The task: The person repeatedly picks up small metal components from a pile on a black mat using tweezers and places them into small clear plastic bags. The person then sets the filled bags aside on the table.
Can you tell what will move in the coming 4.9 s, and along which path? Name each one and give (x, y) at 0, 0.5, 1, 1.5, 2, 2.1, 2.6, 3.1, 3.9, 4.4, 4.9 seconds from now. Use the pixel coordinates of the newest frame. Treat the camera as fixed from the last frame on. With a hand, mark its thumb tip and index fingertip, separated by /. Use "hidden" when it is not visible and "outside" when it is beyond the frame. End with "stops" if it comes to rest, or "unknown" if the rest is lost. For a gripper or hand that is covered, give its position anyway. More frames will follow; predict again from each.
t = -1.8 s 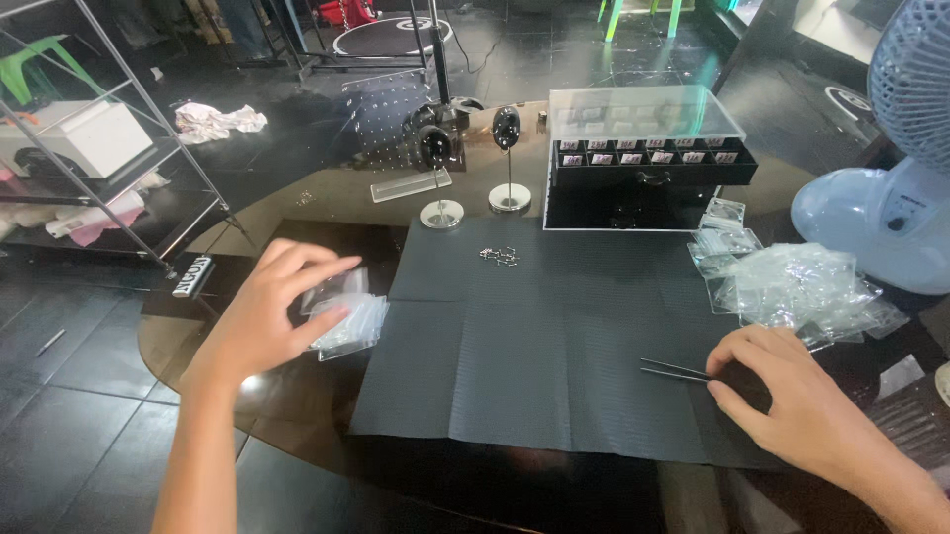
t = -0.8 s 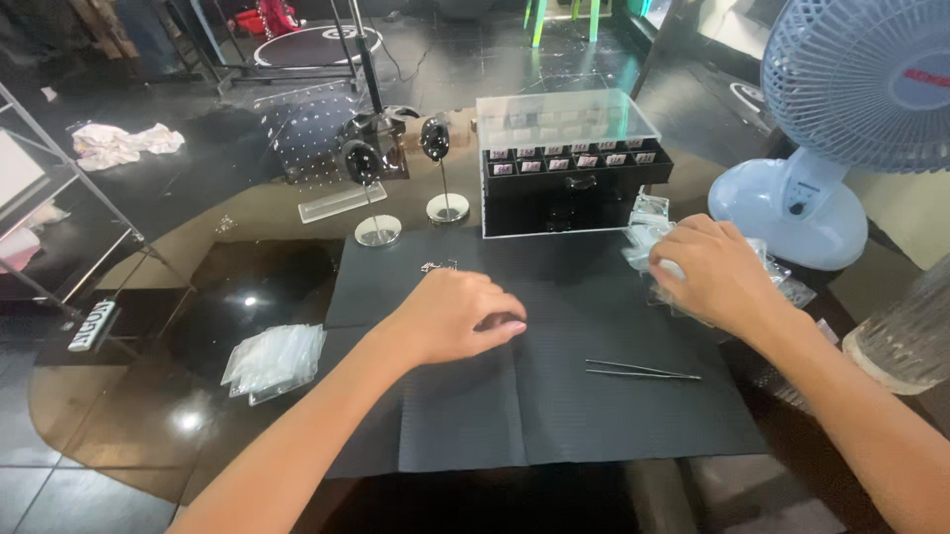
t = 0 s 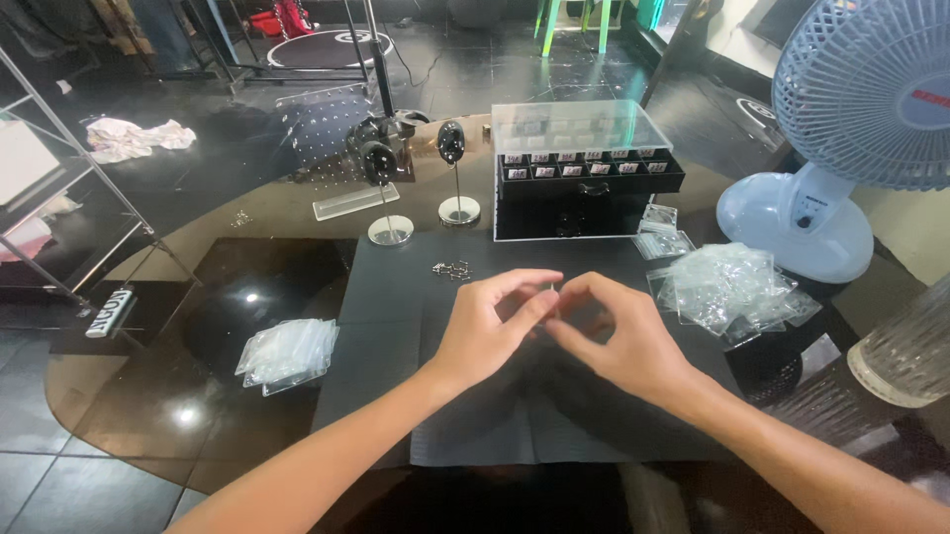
metal tweezers: (616, 374) (616, 374) (616, 374) (616, 374) (616, 374) (616, 374) (645, 376) (632, 346) (602, 301) (596, 300) (601, 292)
small clear plastic bag: (551, 303) (546, 333) (540, 353) (543, 351) (538, 314) (540, 317) (525, 298) (520, 295) (540, 315) (539, 316) (535, 310)
left hand: (559, 295)/(560, 280) (555, 312)/(550, 307) (557, 337)/(541, 326) (565, 337)/(548, 325) (558, 334)/(555, 286) (559, 333)/(560, 291) (542, 311)/(543, 276) (539, 309)/(538, 272) (554, 330)/(557, 290) (550, 331)/(559, 290) (550, 327)/(554, 284)
right hand: (553, 334)/(555, 307) (561, 322)/(554, 331) (555, 339)/(553, 347) (566, 327)/(560, 330) (568, 316)/(563, 315) (566, 318)/(560, 313) (664, 385)/(675, 371) (649, 357)/(648, 355) (597, 308)/(588, 301) (599, 307)/(588, 297) (609, 293)/(598, 286)

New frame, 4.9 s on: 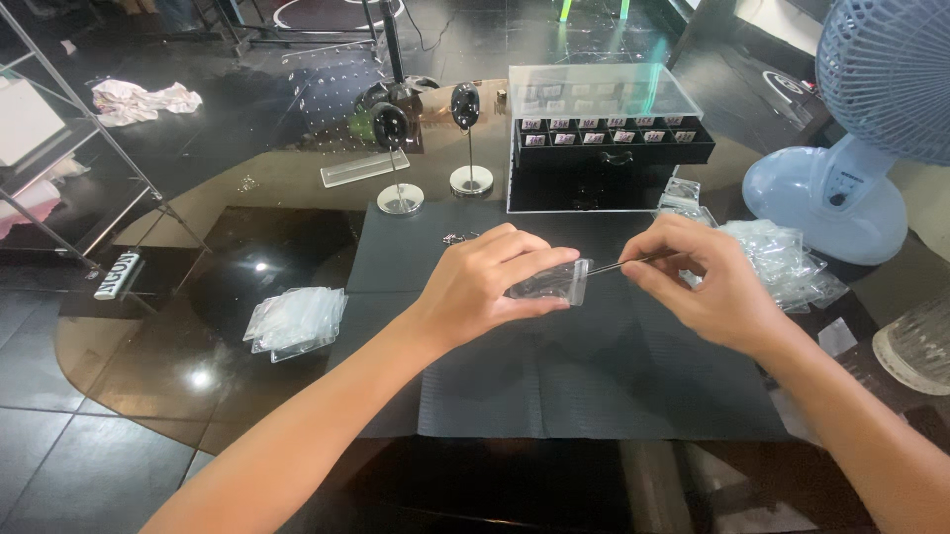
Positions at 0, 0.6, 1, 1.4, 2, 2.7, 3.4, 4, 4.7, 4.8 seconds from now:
metal tweezers: (623, 264) (617, 273) (616, 258) (551, 232) (500, 225) (623, 331) stops
small clear plastic bag: (551, 282) (552, 285) (530, 269) (435, 187) (439, 197) (410, 204) hidden hidden hidden hidden
small clear plastic bag: hidden hidden hidden hidden hidden hidden hidden (720, 274) (571, 286) (569, 284)
left hand: (566, 300)/(572, 255) (562, 303)/(572, 262) (544, 291)/(553, 243) (463, 212)/(455, 158) (460, 218)/(457, 172) (429, 231)/(431, 181) (357, 323)/(354, 242) (557, 335)/(573, 310) (562, 281)/(572, 269) (557, 279)/(570, 267)
right hand: (630, 267)/(618, 259) (624, 277)/(611, 271) (641, 256)/(630, 246) (573, 230)/(569, 220) (525, 225)/(520, 218) (644, 339)/(642, 336) (734, 255)/(723, 241) (711, 303)/(715, 267) (592, 279)/(575, 270) (596, 275)/(582, 276)

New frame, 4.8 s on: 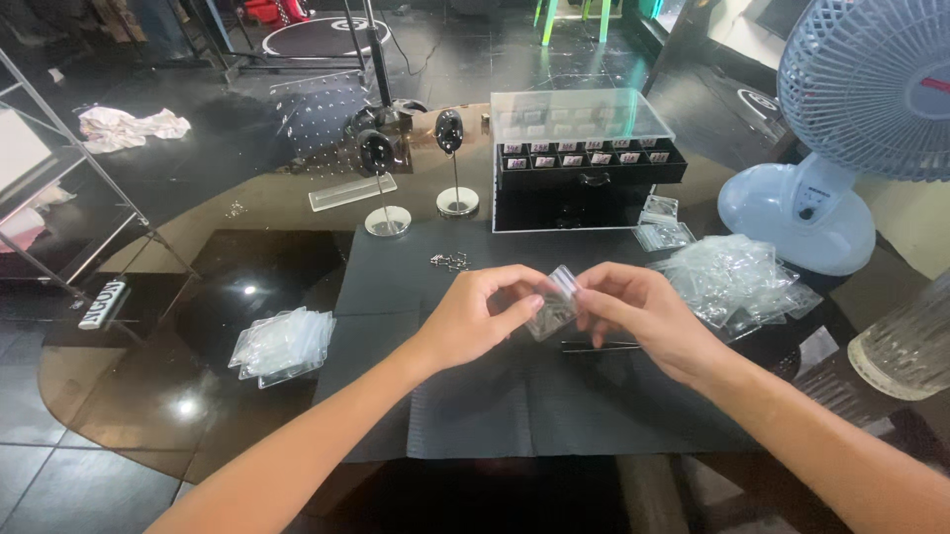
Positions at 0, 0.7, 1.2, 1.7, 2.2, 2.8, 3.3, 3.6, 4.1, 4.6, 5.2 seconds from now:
metal tweezers: (609, 346) (609, 346) (609, 346) (609, 346) (609, 346) (610, 339) (598, 297) (597, 295) (591, 300) (587, 299) (590, 265)
small clear plastic bag: (552, 304) (566, 331) (559, 346) (542, 324) (535, 305) (522, 298) (527, 307) (530, 307) (538, 311) (541, 310) (461, 235)
left hand: (540, 299)/(553, 287) (556, 327)/(556, 313) (556, 332)/(542, 328) (559, 349)/(564, 297) (541, 320)/(557, 275) (525, 305)/(542, 275) (528, 314)/(551, 283) (535, 318)/(556, 284) (545, 323)/(565, 284) (542, 322)/(564, 282) (474, 250)/(482, 201)
right hand: (578, 295)/(565, 296) (566, 321)/(556, 326) (563, 340)/(555, 344) (567, 327)/(563, 324) (580, 312)/(570, 312) (633, 338)/(638, 342) (619, 298)/(607, 296) (613, 299)/(602, 282) (591, 307)/(580, 297) (590, 306)/(579, 296) (615, 265)/(609, 252)

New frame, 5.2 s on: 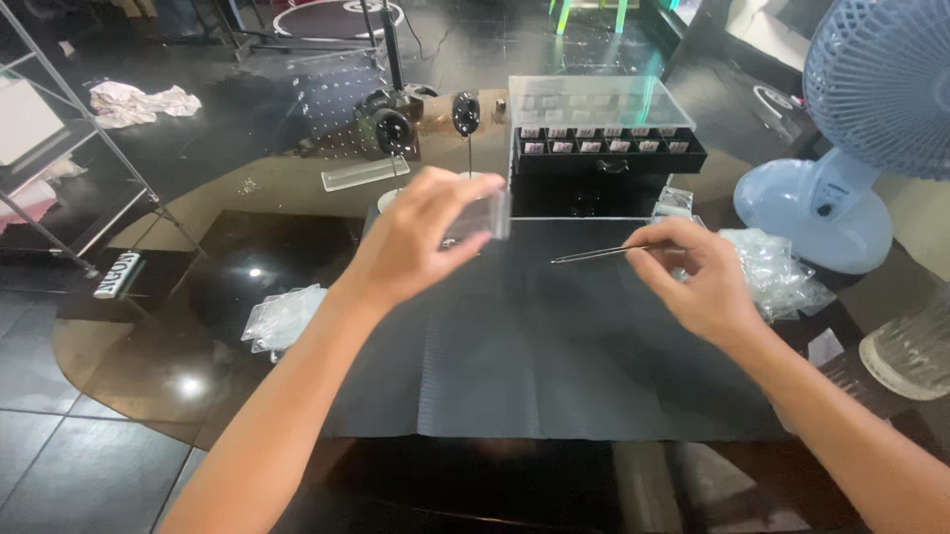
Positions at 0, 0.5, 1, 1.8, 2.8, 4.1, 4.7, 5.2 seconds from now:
metal tweezers: (606, 252) (505, 230) (548, 270) (632, 347) stops
small clear plastic bag: (478, 217) (442, 182) (434, 189) hidden hidden hidden hidden hidden
small clear plastic bag: hidden hidden hidden hidden (601, 262) (562, 315) (557, 298) (551, 275)
left hand: (490, 232)/(501, 182) (455, 200)/(457, 144) (452, 218)/(448, 144) (324, 294)/(327, 248) (590, 275)/(585, 251) (572, 289)/(571, 287) (579, 324)/(569, 274) (557, 284)/(571, 255)
right hand: (631, 253)/(625, 239) (522, 232)/(517, 226) (647, 322)/(636, 316) (720, 277)/(711, 259) (604, 291)/(604, 246) (584, 294)/(580, 305) (577, 284)/(568, 286) (626, 336)/(640, 337)

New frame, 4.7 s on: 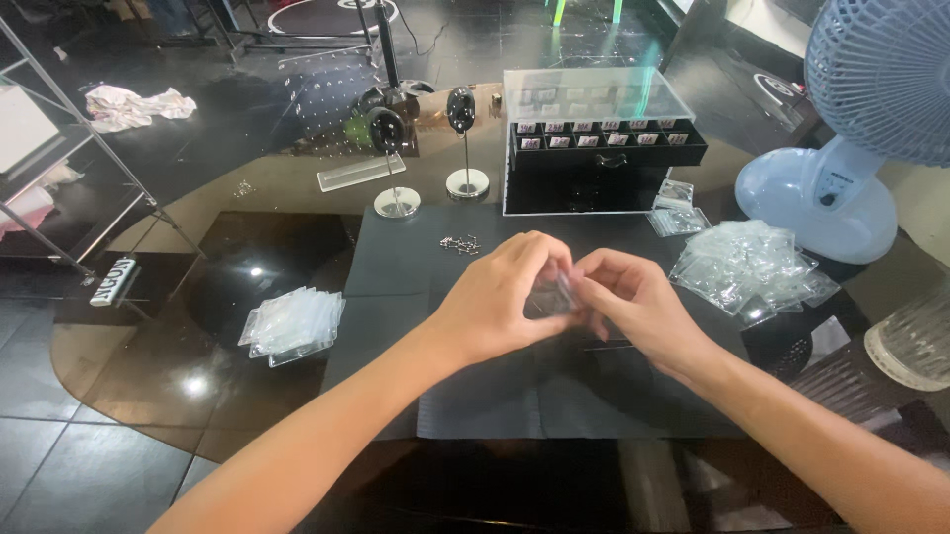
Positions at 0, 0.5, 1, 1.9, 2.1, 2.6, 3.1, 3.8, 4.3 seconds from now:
metal tweezers: (620, 346) (620, 346) (625, 327) (624, 266) (608, 273) (607, 282) (606, 277) (606, 282) (607, 269)
small clear plastic bag: (552, 298) (546, 276) (544, 272) (551, 279) (551, 279) (554, 286) (551, 282) (555, 288) (551, 281)
left hand: (576, 324)/(564, 275) (552, 284)/(566, 255) (548, 278)/(566, 247) (558, 294)/(573, 252) (556, 294)/(574, 253) (553, 300)/(577, 260) (552, 297)/(573, 257) (556, 304)/(576, 266) (557, 294)/(570, 256)
right hand: (573, 284)/(564, 286) (624, 335)/(638, 336) (649, 324)/(658, 324) (624, 274)/(617, 267) (616, 280)/(607, 273) (613, 288)/(602, 281) (617, 276)/(612, 274) (604, 288)/(597, 279) (622, 273)/(612, 263)

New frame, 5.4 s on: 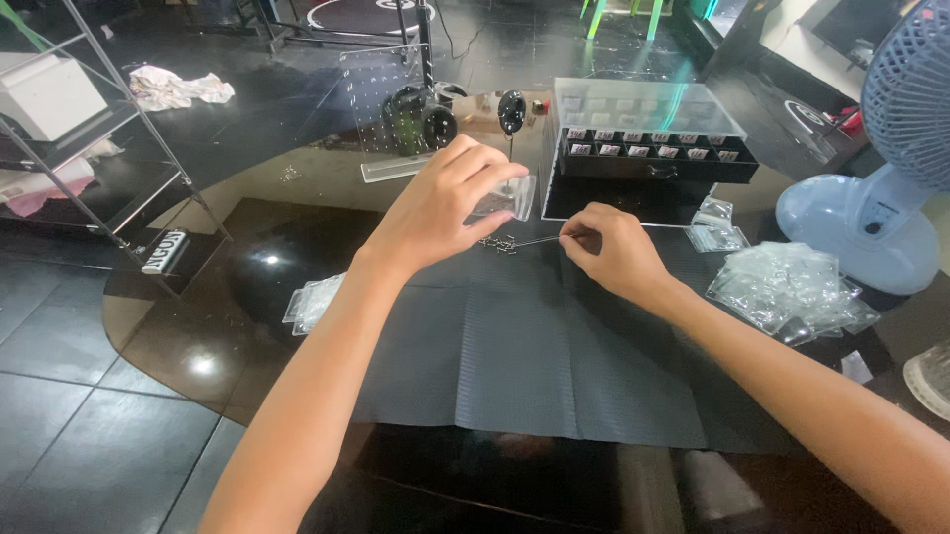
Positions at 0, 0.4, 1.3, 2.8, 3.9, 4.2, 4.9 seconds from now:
metal tweezers: (546, 240) (616, 223) (649, 262) (554, 238) (652, 318) (667, 319) (667, 319)
small clear plastic bag: (502, 197) (525, 219) (577, 259) (473, 203) (494, 223) (341, 292) hidden
left hand: (511, 213)/(523, 176) (536, 234)/(549, 196) (588, 274)/(600, 234) (481, 219)/(491, 184) (504, 254)/(518, 207) (357, 312)/(361, 272) (574, 317)/(585, 291)
right hand: (565, 243)/(563, 239) (647, 230)/(643, 221) (658, 267)/(653, 256) (583, 240)/(576, 234) (677, 334)/(669, 321) (706, 320)/(699, 304) (730, 303)/(739, 279)

